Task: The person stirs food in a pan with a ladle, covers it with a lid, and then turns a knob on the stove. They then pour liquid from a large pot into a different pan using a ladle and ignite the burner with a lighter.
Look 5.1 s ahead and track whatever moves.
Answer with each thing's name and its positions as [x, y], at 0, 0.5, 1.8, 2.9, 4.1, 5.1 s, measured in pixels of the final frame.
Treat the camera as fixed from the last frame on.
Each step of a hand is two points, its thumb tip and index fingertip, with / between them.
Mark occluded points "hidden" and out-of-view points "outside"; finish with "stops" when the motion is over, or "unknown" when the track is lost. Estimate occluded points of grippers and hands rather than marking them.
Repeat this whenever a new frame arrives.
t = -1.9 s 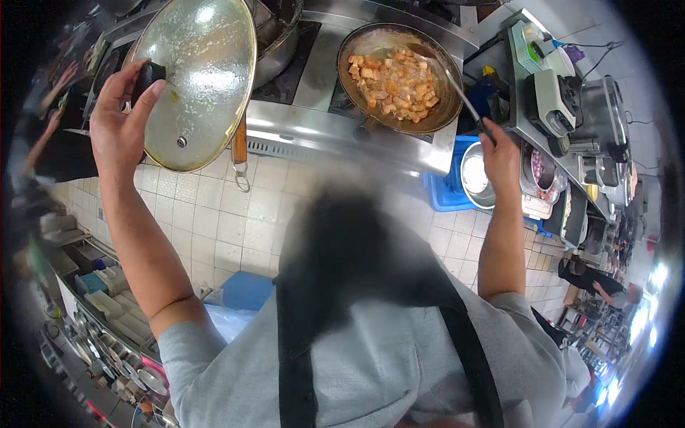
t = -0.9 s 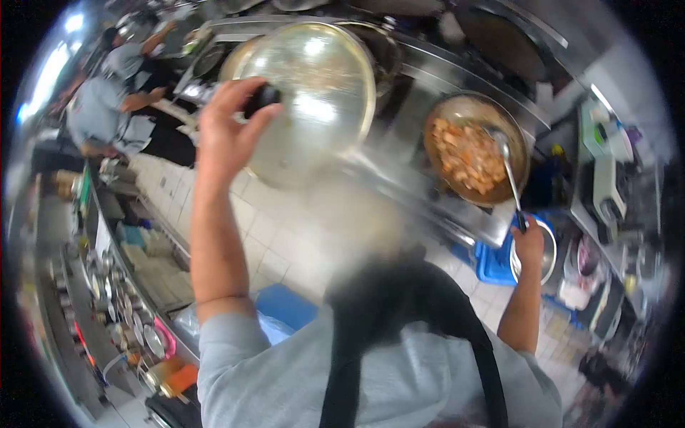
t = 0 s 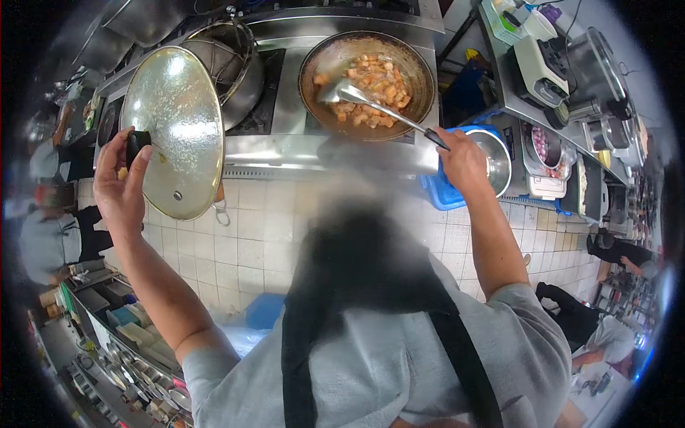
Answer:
glass lid with black knob: [171, 132] [220, 99] [189, 119] [346, 67] [364, 85] [364, 85]
short steel ladle with black handle: [385, 110] [442, 93] [407, 106] [466, 93] [421, 92] [421, 92]
browned meat pieces: [371, 89] [366, 91] [357, 80] [371, 91] stops
metal stove knob: hidden hidden hidden hidden [366, 179] [334, 157]
left hand: [145, 145]/[131, 128] [189, 101]/[173, 79] [155, 121]/[144, 97] [340, 52]/[329, 31] [360, 301]/[345, 297] [365, 305]/[348, 302]
right hand: [443, 147]/[439, 129] [464, 137]/[464, 129] [424, 160]/[429, 149] [486, 161]/[491, 143] [347, 191]/[351, 185] [327, 158]/[334, 161]

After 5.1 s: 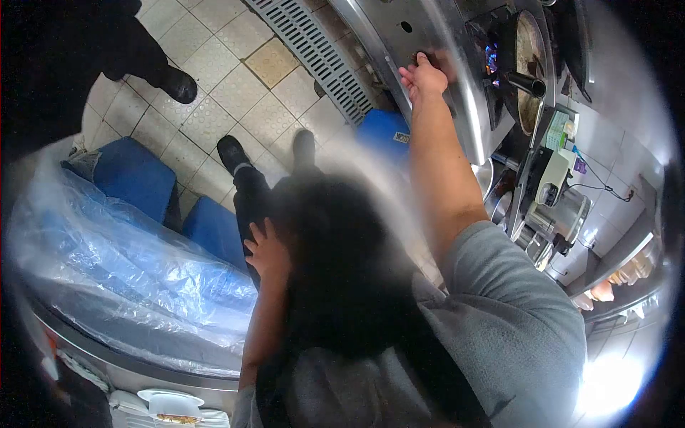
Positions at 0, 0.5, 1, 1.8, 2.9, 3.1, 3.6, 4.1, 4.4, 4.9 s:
left hand: [293, 234]/[265, 218] [293, 236]/[265, 218] [296, 235]/[267, 218] [288, 235]/[265, 216] [286, 53]/[254, 55] [246, 40]/[218, 49] [201, 70]/[181, 79] [101, 46]/[99, 49] [58, 62]/[60, 71] unknown
right hand: [418, 52]/[416, 61] [418, 51]/[418, 59] [419, 51]/[415, 60] [415, 57]/[410, 67] [576, 212]/[581, 178] [600, 193]/[605, 151] [631, 136]/[627, 87] unknown

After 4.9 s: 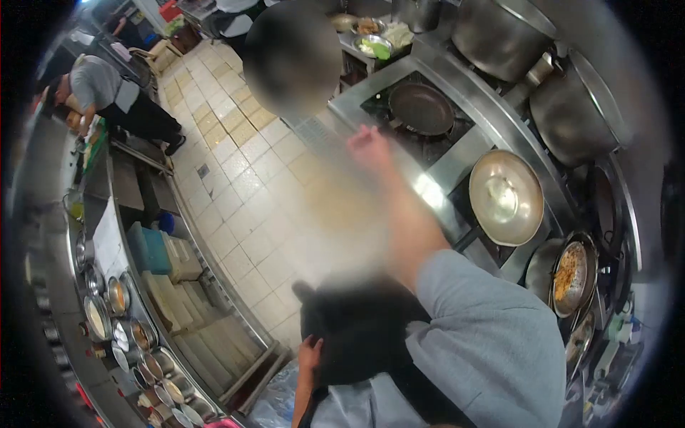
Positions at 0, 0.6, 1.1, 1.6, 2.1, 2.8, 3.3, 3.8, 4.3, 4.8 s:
black frying pan: [421, 109] [313, 215] [454, 229] [454, 211] hidden hidden hidden hidden hidden hidden
silver pan with black handle: [505, 197] [505, 197] [505, 197] [505, 197] [505, 197] [490, 165] [429, 105] stops
small steel bowl: [374, 47] [374, 47] [374, 47] [374, 47] [374, 47] [374, 47] [374, 47] [379, 58] [421, 46] [401, 41]
green vegetable with white pieces: [376, 48] [376, 48] [376, 48] [376, 48] [376, 48] [376, 48] [376, 48] [383, 62] [418, 62] [427, 116]
left hand: [321, 335]/[311, 332] [316, 330]/[305, 320] [313, 320]/[303, 311] [311, 313]/[301, 304] [310, 310]/[301, 299] [290, 234]/[287, 225] [303, 172]/[305, 171] [365, 60]/[365, 58] [401, 50]/[402, 47] [389, 53]/[382, 54]
right hand: [373, 123]/[362, 128] [324, 263]/[328, 268] [428, 265]/[435, 265] [428, 246]/[429, 246] [397, 280]/[399, 277] [438, 222]/[439, 225] [399, 169]/[402, 171] [380, 152]/[382, 159] [392, 182]/[394, 188] [395, 237]/[396, 237]

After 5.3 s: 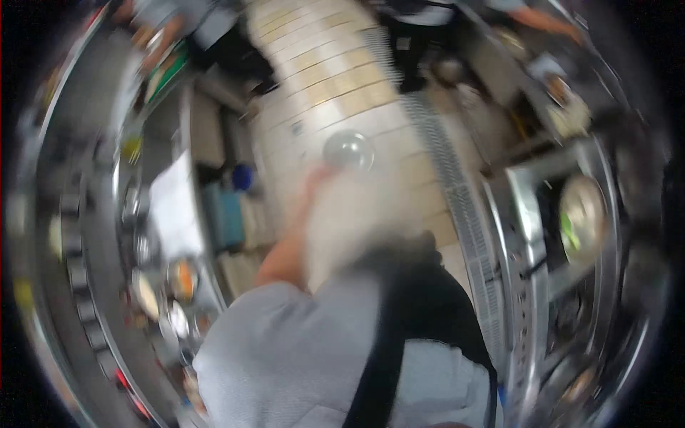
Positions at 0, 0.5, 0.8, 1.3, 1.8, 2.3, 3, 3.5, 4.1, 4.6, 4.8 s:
silver pan with black handle: [581, 219] [581, 219] [581, 219] [581, 219] [581, 219] [581, 219] [581, 219] [584, 219] [612, 175] [620, 162] [625, 165]
small steel bowl: [349, 152] [140, 227] [141, 244] hidden hidden hidden hidden hidden hidden hidden hidden
green vegetable with white pieces: [572, 229] [572, 229] [572, 229] [572, 229] [572, 229] [572, 229] [572, 229] [574, 229] [602, 177] [613, 175] [617, 178]
long steel ladle with wooden handle: [593, 48] [593, 48] [593, 48] [593, 48] [593, 48] [592, 46] [616, 98] [557, 362] hidden hidden hidden
left hand: [326, 168]/[324, 171] [148, 235]/[150, 234] [165, 213]/[164, 208] [415, 148]/[419, 149] [467, 71]/[466, 76] [568, 11]/[572, 4] [566, 118]/[560, 112] [550, 263]/[542, 269] [569, 167]/[566, 164] [576, 149]/[572, 146] [582, 150]/[579, 148]
right hand: [461, 317]/[461, 315] [435, 241]/[434, 243] [424, 230]/[431, 221] [520, 216]/[526, 204] [626, 96]/[632, 97] [555, 126]/[558, 131] [554, 209]/[565, 211] [536, 345]/[543, 355] unknown

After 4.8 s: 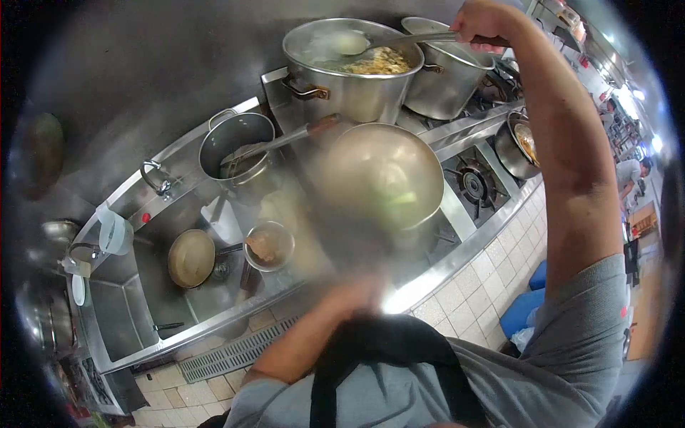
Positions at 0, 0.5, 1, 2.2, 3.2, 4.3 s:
silver pan with black handle: [380, 178] [421, 162] [440, 168] [414, 155] [416, 158] [436, 161]
green vegetable with white pieces: [394, 193] [421, 181] [438, 188] [412, 169] [419, 173] [434, 179]
long steel ladle with wooden handle: [412, 39] [493, 60] [528, 98] [472, 49] [383, 25] [522, 87]
left hand: [384, 276]/[379, 277] [422, 260]/[415, 263] [454, 262]/[449, 264] [419, 257]/[413, 259] [419, 262]/[414, 262] [450, 252]/[446, 256]
right hand: [464, 40]/[460, 41] [589, 91]/[580, 84] [618, 148]/[609, 132] [556, 72]/[543, 64] [483, 23]/[481, 20] [610, 139]/[602, 126]

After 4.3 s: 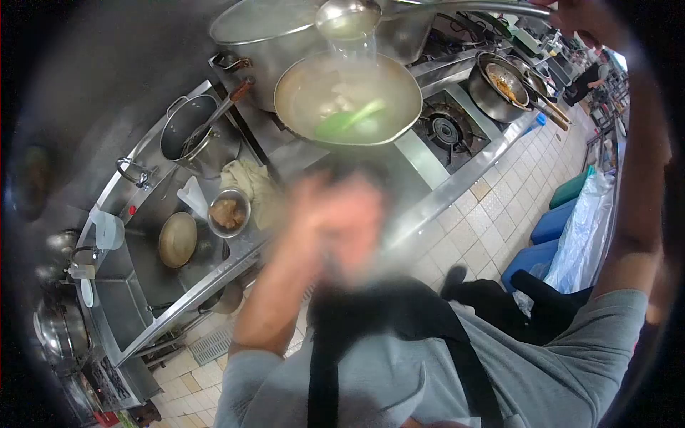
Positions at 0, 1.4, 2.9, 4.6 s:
silver pan with black handle: [348, 97] [296, 109] [362, 188] [374, 184]
green vegetable with white pieces: [349, 117] [293, 116] [368, 194] [393, 192]
long steel ladle with wooden handle: [455, 6] outside [493, 12] [455, 88]
left hand: [354, 189]/[353, 195] [333, 211]/[329, 211] [395, 249]/[393, 251] [395, 252]/[393, 251]
right hand: [566, 32]/[552, 19] outside [561, 60]/[551, 35] [554, 78]/[544, 76]

